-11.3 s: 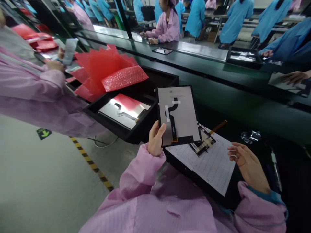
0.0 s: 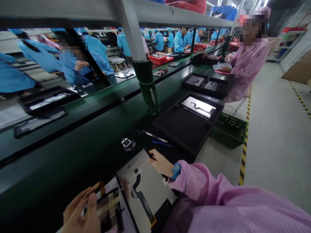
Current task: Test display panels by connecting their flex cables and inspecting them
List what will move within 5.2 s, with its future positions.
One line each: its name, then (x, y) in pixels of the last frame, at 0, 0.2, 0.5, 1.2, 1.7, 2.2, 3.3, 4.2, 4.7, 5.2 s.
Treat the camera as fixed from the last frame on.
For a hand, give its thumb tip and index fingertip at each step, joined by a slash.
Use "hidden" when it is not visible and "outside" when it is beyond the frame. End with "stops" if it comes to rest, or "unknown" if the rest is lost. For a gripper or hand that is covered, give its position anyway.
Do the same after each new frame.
gray display panel with black flex cable: (146, 191) (146, 193) (146, 194) (149, 184) (148, 183) (148, 182) (148, 183) (153, 182) (153, 185) (150, 181)
orange flex cable of test board: hidden (101, 190) (101, 191) (94, 192) (94, 183) (101, 174) stops

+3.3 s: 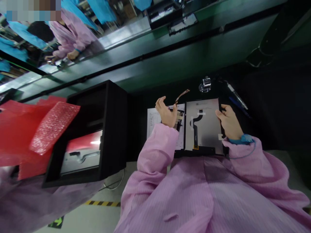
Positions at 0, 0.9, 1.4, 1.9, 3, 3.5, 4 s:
left hand: (175, 103)/(169, 97) (195, 115)/(199, 114) (191, 115)/(198, 114) (193, 115)/(199, 114) (191, 116)/(196, 116) (193, 117)/(196, 117) (195, 115)/(197, 117)

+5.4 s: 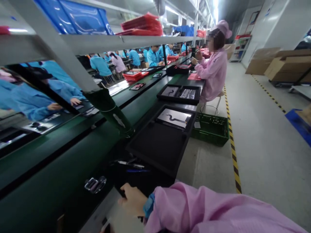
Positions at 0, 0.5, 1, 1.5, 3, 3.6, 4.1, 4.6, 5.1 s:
gray display panel with black flex cable: (113, 219) (111, 218) (120, 232) outside (124, 223) (119, 221) (117, 226) (114, 228) (119, 225)
orange flex cable of test board: (60, 224) (60, 224) (60, 224) (60, 224) (60, 224) (60, 224) (60, 224) (60, 224) outside
right hand: (119, 202)/(120, 189) (118, 204)/(119, 190) (121, 200)/(119, 192) (121, 196)/(120, 191) (118, 196)/(118, 187) (113, 194)/(114, 188) (113, 197)/(117, 186) (112, 193)/(116, 186) (113, 193)/(113, 182)

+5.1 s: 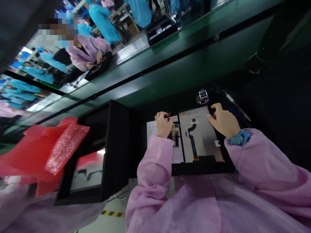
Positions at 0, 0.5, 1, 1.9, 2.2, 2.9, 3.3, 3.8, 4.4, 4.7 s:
orange flex cable of test board: (168, 116) (165, 118) (168, 119) (164, 114) (164, 114) (165, 112) (166, 112) (168, 111) (169, 109) (170, 109)
right hand: (209, 116)/(211, 109) (197, 120)/(197, 121) (194, 123)/(194, 126) (193, 124)/(192, 127) (193, 124)/(192, 127) (196, 121)/(195, 122) (193, 125)/(192, 127) (190, 125)/(190, 126) (193, 123)/(195, 126) (190, 124)/(191, 125)

